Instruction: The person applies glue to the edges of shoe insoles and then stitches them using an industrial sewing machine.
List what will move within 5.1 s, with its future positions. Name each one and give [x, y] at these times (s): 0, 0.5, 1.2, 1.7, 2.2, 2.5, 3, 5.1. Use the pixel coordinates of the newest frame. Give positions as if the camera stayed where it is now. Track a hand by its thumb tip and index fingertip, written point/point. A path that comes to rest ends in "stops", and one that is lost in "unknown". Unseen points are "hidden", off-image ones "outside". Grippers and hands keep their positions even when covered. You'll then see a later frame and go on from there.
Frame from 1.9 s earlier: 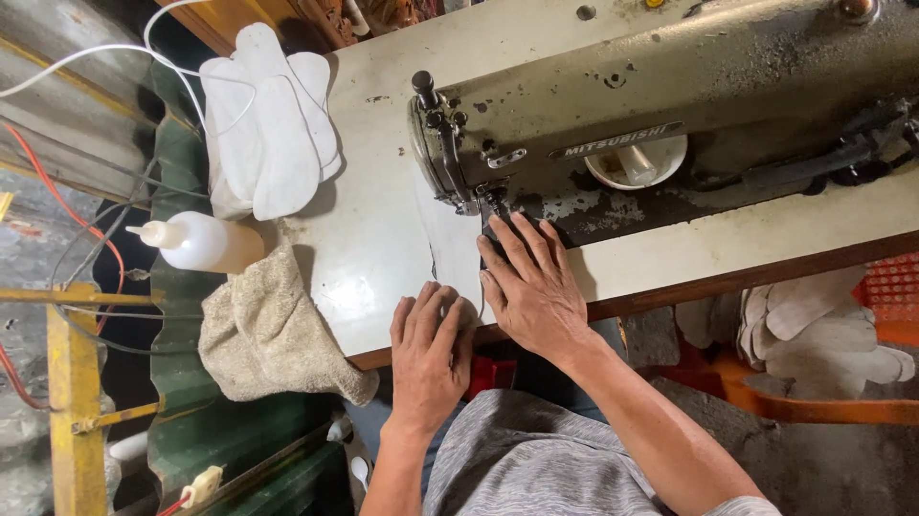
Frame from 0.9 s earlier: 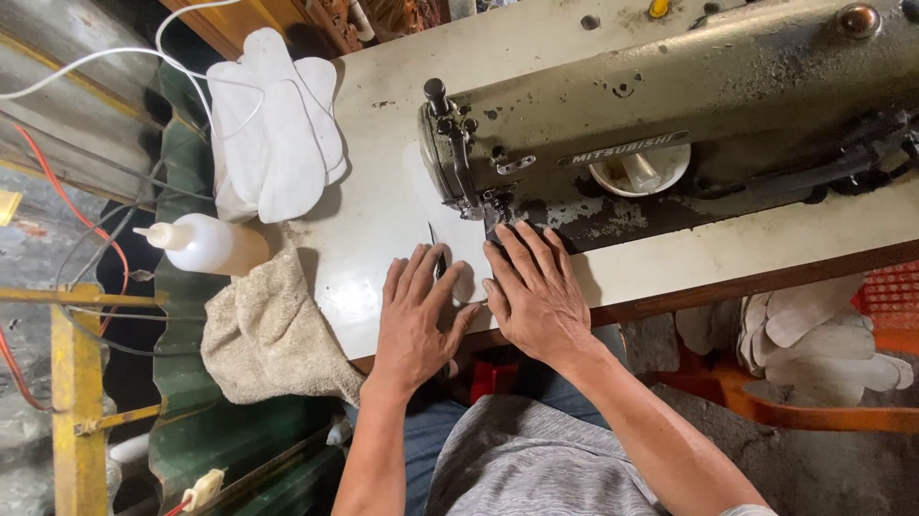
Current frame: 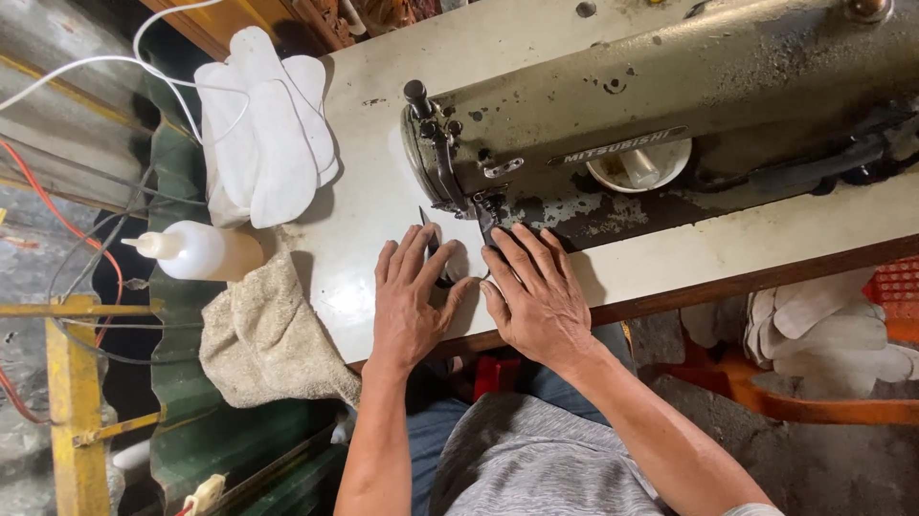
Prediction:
white fabric insole: [448, 215] [449, 211] [431, 218] [414, 202] [410, 262] [430, 270] [454, 277] [477, 264]
white fabric insole: hidden hidden hidden hidden [780, 330] [811, 317] [781, 329] [534, 391]
left hand: [475, 279]/[456, 242] [462, 261]/[450, 226] [460, 250]/[450, 240] [465, 249]/[444, 235] [468, 289]/[439, 247] [475, 300]/[443, 268] [492, 336]/[476, 307] [498, 325]/[484, 311]
right hand: [481, 283]/[483, 251] [475, 285]/[480, 250] [636, 373]/[630, 363] [777, 333]/[802, 316] [794, 327]/[800, 318] [826, 330]/[834, 338] [795, 333]/[806, 338] [539, 419]/[525, 396]

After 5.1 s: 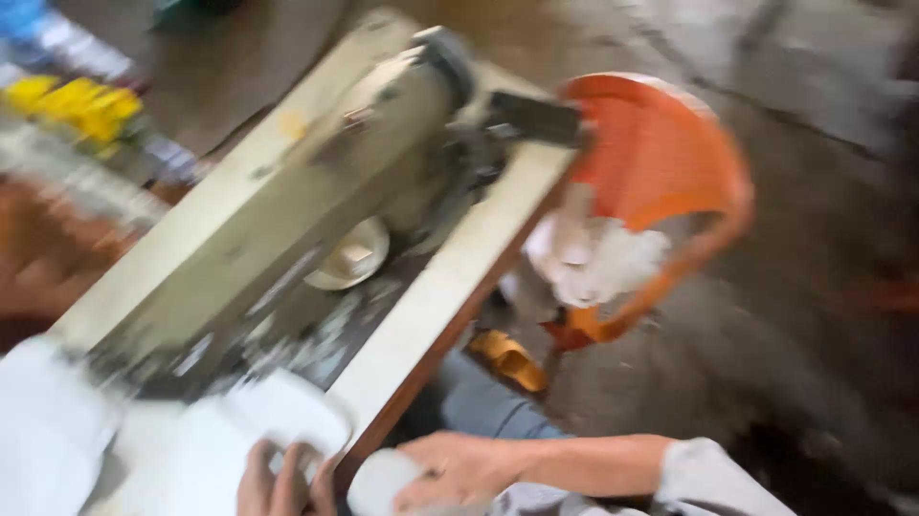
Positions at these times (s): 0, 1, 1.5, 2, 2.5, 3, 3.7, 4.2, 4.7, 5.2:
white fabric insole: [276, 416] [234, 409] [208, 412] [215, 399] [213, 389] [175, 388] [167, 372] [153, 365] [143, 359] [147, 310]
white fabric insole: [388, 483] [351, 465] [373, 492] [379, 490] [333, 506] [330, 479] [320, 466] [305, 462] [300, 451] [289, 449]
left hand: [330, 451]/[309, 449] [263, 462]/[266, 435] [280, 460]/[262, 430] [273, 442]/[254, 424] [278, 434]/[248, 409] [273, 447]/[261, 406] [277, 435]/[251, 399] [260, 421]/[236, 392] [248, 415]/[236, 389] [235, 404]/[209, 394]
right hand: [400, 506]/[388, 493] [371, 475]/[348, 459] [367, 433]/[336, 440] [361, 432]/[350, 442] [315, 455]/[302, 461] [305, 434]/[298, 436] [307, 417]/[290, 421] [326, 406]/[270, 415] [323, 417]/[270, 422] [317, 443]/[292, 425]

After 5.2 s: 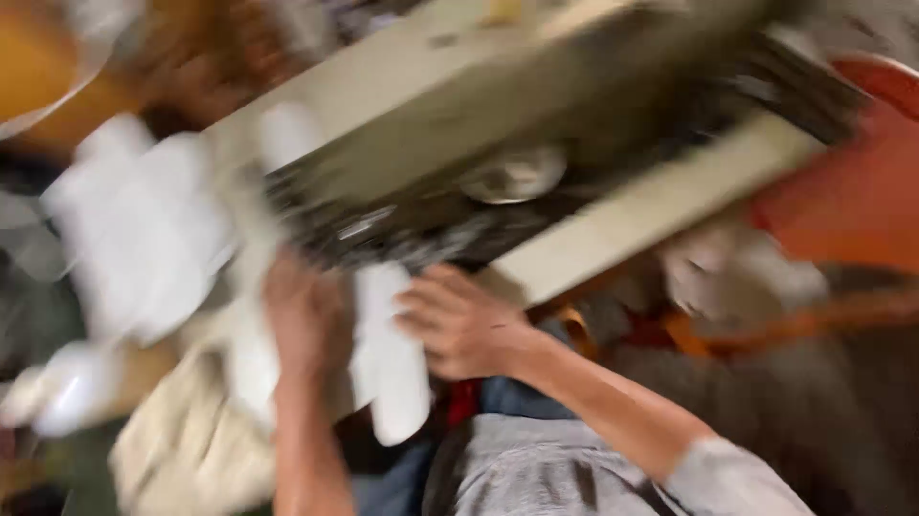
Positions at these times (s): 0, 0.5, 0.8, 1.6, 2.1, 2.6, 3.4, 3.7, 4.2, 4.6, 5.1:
white fabric insole: [293, 155] [280, 217] [273, 255] [153, 247] stops
white fabric insole: [391, 344] [388, 321] [387, 332] [370, 315] [363, 306] [358, 299] [356, 289] [354, 287] [351, 280] [344, 270] [332, 252]
left hand: [339, 276]/[319, 257] [286, 271]/[265, 278] [290, 311]/[228, 286] [162, 332]/[111, 329] [386, 342]/[368, 304] [383, 341]/[366, 303] [397, 345]/[364, 300] [394, 341]/[361, 297] [389, 336]/[359, 298] [386, 322]/[351, 280] [365, 310]/[353, 261]
right hand: [416, 349]/[401, 324] [420, 369]/[405, 338] [421, 364]/[414, 343] [419, 344]/[390, 335] [409, 340]/[377, 324] [396, 344]/[381, 316] [397, 339]/[382, 316] [399, 338]/[386, 318] [399, 337]/[385, 310] [397, 339]/[384, 311] [395, 343]/[384, 309]

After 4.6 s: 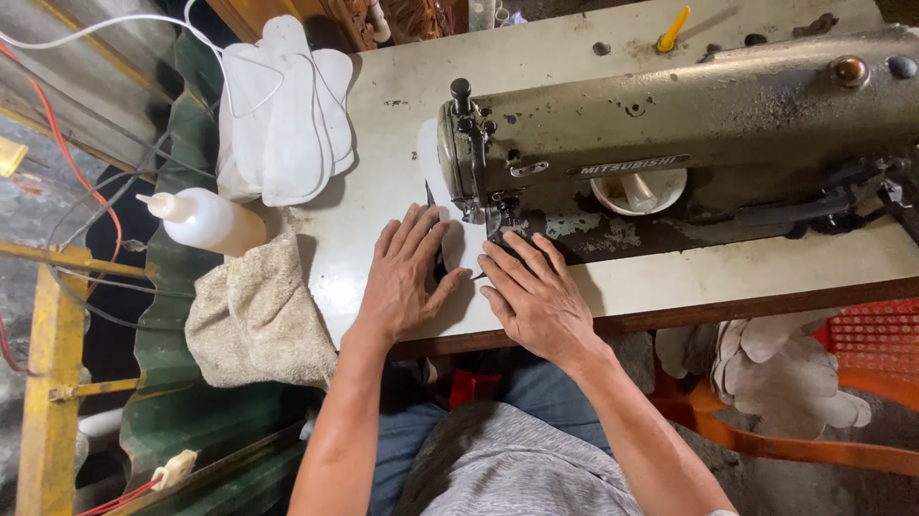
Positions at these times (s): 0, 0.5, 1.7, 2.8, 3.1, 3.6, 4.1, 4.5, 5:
white fabric insole: [455, 211] [450, 192] [437, 171] [395, 226] [406, 257] [437, 269] [464, 276] [471, 274] [470, 267]
left hand: [469, 272]/[450, 224] [453, 254]/[457, 208] [445, 238]/[457, 203] [461, 254]/[450, 226] [464, 267]/[457, 238] [473, 308]/[456, 268] [502, 369]/[476, 320] [506, 371]/[486, 331] [491, 361]/[474, 303]
right hand: [481, 288]/[478, 260] [477, 290]/[478, 257] [466, 292]/[480, 238] [466, 291]/[480, 240] [468, 291]/[480, 240] [475, 288]/[481, 242] [490, 280]/[489, 240] stops

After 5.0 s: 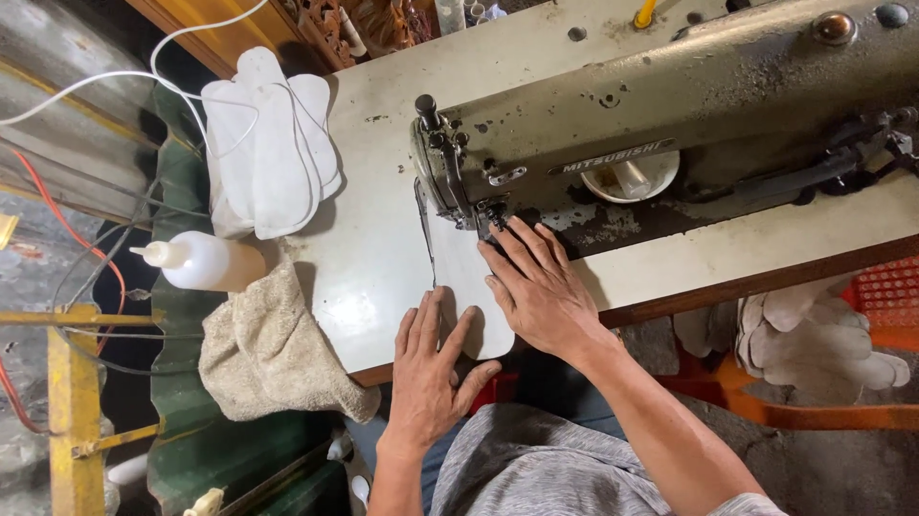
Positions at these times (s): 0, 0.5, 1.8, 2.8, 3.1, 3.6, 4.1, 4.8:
white fabric insole: [465, 272] [461, 262] [452, 243] [441, 227] [439, 222] [439, 215] [439, 192] [421, 180]
left hand: [497, 365]/[473, 308] [486, 346]/[467, 303] [455, 303]/[448, 272] [460, 294]/[444, 255] [455, 291]/[447, 255] [455, 290]/[450, 257] [443, 242]/[442, 217] [450, 242]/[448, 215]
right hand: [491, 281]/[480, 242] [492, 281]/[480, 244] [495, 277]/[482, 250] [488, 279]/[479, 252] [490, 279]/[479, 254] [481, 284]/[475, 252] [475, 289]/[474, 247] [465, 285]/[472, 243]

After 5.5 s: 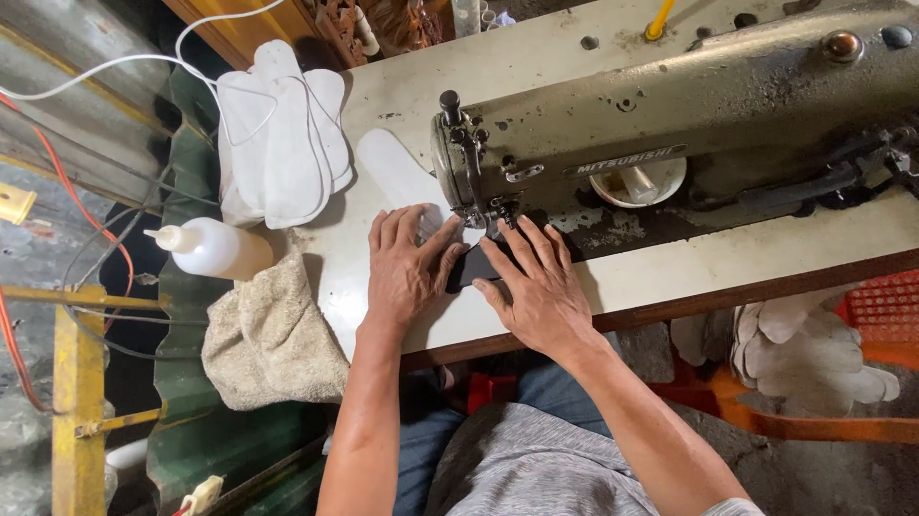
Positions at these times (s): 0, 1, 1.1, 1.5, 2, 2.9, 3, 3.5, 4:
white fabric insole: [414, 183] [405, 251] [407, 254] [426, 268] [443, 281] [458, 283] [459, 283] [458, 274] [458, 270]
left hand: [462, 247]/[458, 221] [462, 267]/[447, 238] [463, 269]/[448, 239] [468, 297]/[451, 262] [439, 348]/[419, 320] [450, 372]/[455, 351] [452, 371]/[458, 350] [459, 372]/[453, 339] [448, 360]/[452, 340]
right hand: [476, 284]/[483, 243] [482, 282]/[490, 242] [482, 282]/[489, 242] [484, 282]/[491, 243] [490, 282]/[493, 241] stops

